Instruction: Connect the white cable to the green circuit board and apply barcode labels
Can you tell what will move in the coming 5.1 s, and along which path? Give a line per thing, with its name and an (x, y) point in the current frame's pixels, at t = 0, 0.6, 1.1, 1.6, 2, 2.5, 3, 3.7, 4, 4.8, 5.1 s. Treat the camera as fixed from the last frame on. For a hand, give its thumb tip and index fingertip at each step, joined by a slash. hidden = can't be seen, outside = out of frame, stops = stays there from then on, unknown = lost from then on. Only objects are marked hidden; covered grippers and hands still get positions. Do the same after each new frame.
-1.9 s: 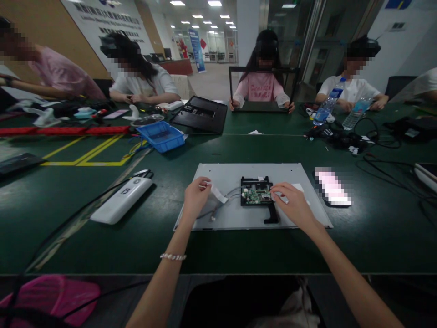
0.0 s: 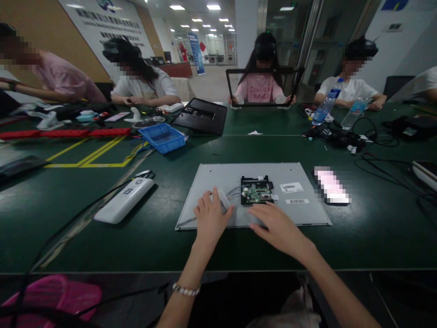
long white tape strip: (223, 198) (226, 192) (212, 185) stops
short white tape piece: (274, 197) (275, 191) (291, 187) stops
tiny white tape piece: (261, 178) (261, 178) (261, 178) (261, 178) (280, 177) (280, 177) (280, 177) (279, 176) (280, 176) (254, 174) (250, 174)
left hand: (230, 206)/(217, 190) (223, 206)/(229, 206) (215, 196)/(216, 198) (214, 195)/(215, 196) (222, 193)/(224, 193) (251, 180)/(253, 171) (251, 194)/(252, 174) (251, 205)/(251, 172) stops
right hand: (254, 227)/(247, 212) (285, 196)/(279, 194) (297, 190)/(288, 183) (264, 179)/(259, 179) (290, 180)/(281, 177) (294, 188)/(287, 179) (293, 188)/(290, 184) (282, 179)/(279, 180) (284, 178)/(280, 177) (257, 174)/(253, 175) (253, 176)/(250, 177)

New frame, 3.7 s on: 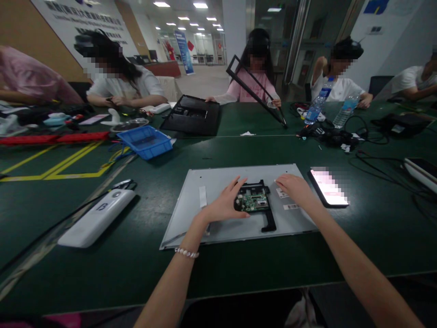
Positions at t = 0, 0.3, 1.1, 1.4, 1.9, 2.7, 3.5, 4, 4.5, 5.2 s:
short white tape piece: (294, 196) (294, 196) (294, 196) (294, 196) (294, 196) hidden (285, 198) (273, 203) stops
tiny white tape piece: (276, 181) (278, 180) (250, 180) (245, 181) stops
left hand: (248, 217)/(246, 179) (247, 215)/(245, 178) (248, 216)/(244, 179) (248, 216)/(244, 179) (248, 216)/(244, 179) (249, 216)/(246, 178) (259, 216)/(267, 199) (263, 216)/(271, 200) (262, 215)/(273, 204) (261, 216)/(272, 207)
right hand: (280, 184)/(276, 185) (282, 183)/(277, 182) (253, 180)/(249, 181) (248, 182)/(245, 183) (248, 184)/(244, 185) (283, 186)/(277, 181) (290, 195)/(285, 194) (277, 200)/(276, 199) (276, 199)/(275, 198) (275, 205)/(272, 206)

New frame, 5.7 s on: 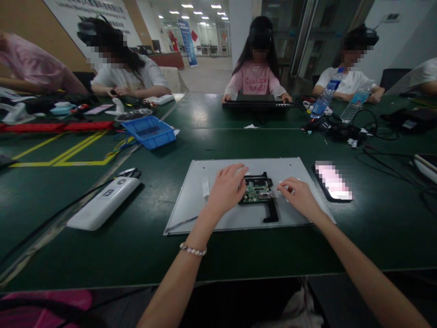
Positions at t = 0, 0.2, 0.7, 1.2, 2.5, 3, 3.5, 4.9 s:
long white tape strip: (206, 187) (206, 185) (207, 182) (209, 190) (221, 199) (223, 201) (227, 205) (231, 200)
left hand: (243, 182)/(249, 170) (220, 174)/(223, 163) (209, 185)/(210, 172) (201, 179)/(203, 178) (222, 205)/(225, 197) (223, 205)/(225, 194) (227, 200)/(226, 193) (227, 207)/(233, 205)
right hand: (281, 188)/(278, 191) (281, 189)/(279, 192) (282, 189)/(279, 192) (282, 190)/(279, 191) (233, 210)/(229, 211) (233, 217)/(230, 217) (232, 230)/(230, 222) (280, 190)/(278, 190)

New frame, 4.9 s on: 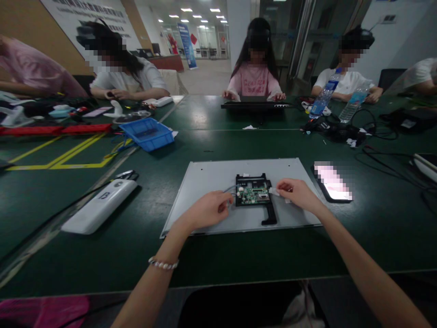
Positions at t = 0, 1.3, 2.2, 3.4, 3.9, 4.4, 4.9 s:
long white tape strip: (229, 202) (204, 181) hidden (206, 188) stops
short white tape piece: (274, 191) (288, 188) stops
tiny white tape piece: (246, 175) (245, 174) (276, 173) (276, 173) (275, 171) (245, 173) (245, 173)
left hand: (225, 209)/(232, 207) (213, 198)/(224, 184) (220, 196)/(222, 192) (256, 206)/(252, 175) (254, 203)/(245, 172) stops
right hand: (279, 191)/(277, 192) (247, 179)/(242, 178) (289, 181)/(282, 175) (289, 179)/(288, 173) (279, 173)/(276, 174) (248, 176)/(249, 178) (248, 176)/(247, 179)

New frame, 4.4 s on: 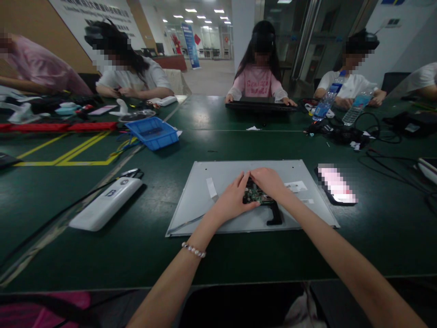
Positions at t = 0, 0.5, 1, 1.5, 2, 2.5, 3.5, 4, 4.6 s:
short white tape piece: (293, 189) (293, 189) (291, 188) (290, 187) (284, 191) (278, 196) stops
left hand: (258, 204)/(250, 171) (258, 204)/(250, 171) (258, 204)/(250, 171) (259, 204)/(252, 172) (264, 205)/(266, 180) (275, 210)/(281, 197) (271, 204)/(276, 191) (211, 185)/(210, 173) (213, 182)/(215, 181)
right hand: (253, 176)/(253, 178) (252, 176)/(252, 179) (273, 174)/(269, 171) (296, 186)/(290, 183) (288, 189)/(284, 188) (281, 195)/(279, 194) (282, 191)/(278, 192) (282, 189)/(278, 190) (280, 186)/(273, 183)

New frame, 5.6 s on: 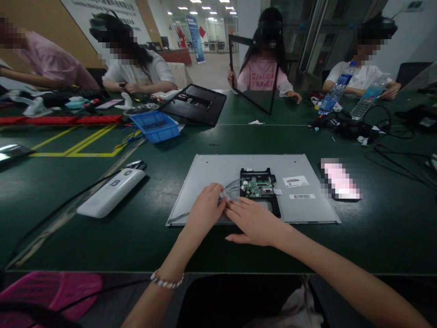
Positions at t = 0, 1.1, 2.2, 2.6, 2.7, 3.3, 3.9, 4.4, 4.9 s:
long white tape strip: (225, 196) (219, 187) (211, 179) stops
short white tape piece: (278, 191) (278, 190) (287, 182) hidden hidden hidden hidden hidden hidden
tiny white tape piece: hidden hidden (249, 170) (249, 170) (249, 170) (251, 167) (256, 162) stops
left hand: (223, 198)/(226, 193) (231, 205)/(232, 199) (215, 190)/(216, 191) (219, 187)/(220, 185) (223, 184)/(225, 181) (249, 169)/(247, 173) (255, 164)/(252, 167) (251, 179)/(249, 165) (251, 194)/(250, 166)
right hand: (226, 241)/(223, 212) (283, 196)/(277, 192) (295, 188)/(285, 184) (301, 189)/(291, 183) (301, 189)/(291, 182) (301, 186)/(292, 182) (302, 185)/(293, 181) (295, 185)/(291, 175) (295, 185)/(291, 177)

